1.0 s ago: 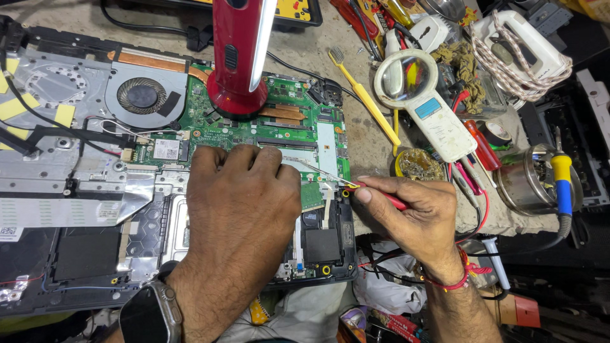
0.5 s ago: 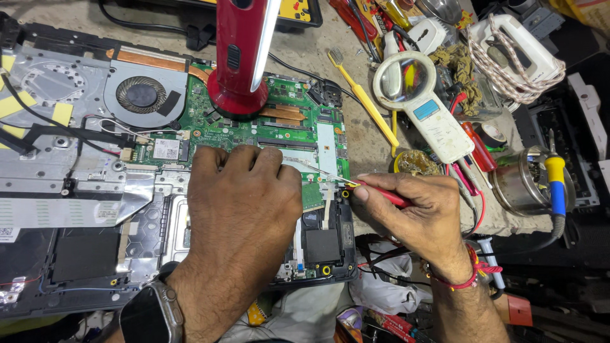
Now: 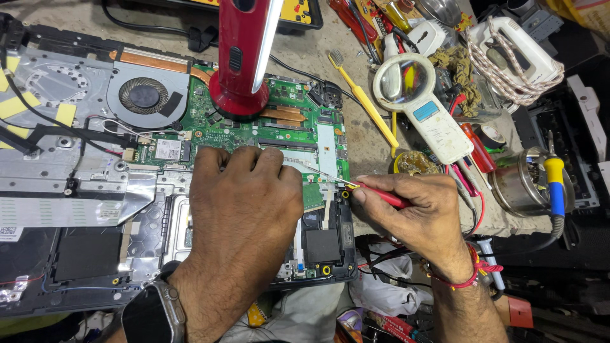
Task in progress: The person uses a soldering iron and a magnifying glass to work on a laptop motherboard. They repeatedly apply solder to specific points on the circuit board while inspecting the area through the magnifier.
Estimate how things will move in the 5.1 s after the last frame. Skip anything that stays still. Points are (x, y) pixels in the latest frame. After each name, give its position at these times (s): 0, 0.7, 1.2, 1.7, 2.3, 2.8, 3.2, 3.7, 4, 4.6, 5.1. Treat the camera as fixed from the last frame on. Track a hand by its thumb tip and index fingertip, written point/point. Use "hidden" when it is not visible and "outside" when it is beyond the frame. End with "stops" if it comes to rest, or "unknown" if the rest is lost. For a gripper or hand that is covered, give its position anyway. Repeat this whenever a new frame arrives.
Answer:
red-handled metal tweezers: (360, 187) (359, 186) (452, 182) (402, 189) (382, 199) (440, 180) (427, 150) (414, 119) stops
pale blue-grey soldering iron: (489, 255) (489, 255) (489, 255) (489, 255) (489, 255) (489, 255) (489, 255) (489, 255) (489, 255) (503, 294) outside
left hand: (279, 201)/(278, 195) (272, 210)/(280, 196) (268, 227)/(269, 201) (284, 246)/(284, 229) (298, 287)/(299, 265) (300, 296)/(305, 271) (381, 275)/(393, 252) (445, 225)/(444, 212) (445, 194)/(434, 188) (424, 167)/(419, 162) (417, 172)/(419, 166)
right hand: (361, 194)/(364, 178) (363, 194)/(366, 179) (482, 215)/(467, 179) (365, 227)/(383, 185) (338, 241)/(369, 198) (407, 209)/(447, 179) (391, 108)/(406, 101) (582, 319)/(527, 306) (525, 289)/(498, 272) (542, 317)/(512, 301) outside

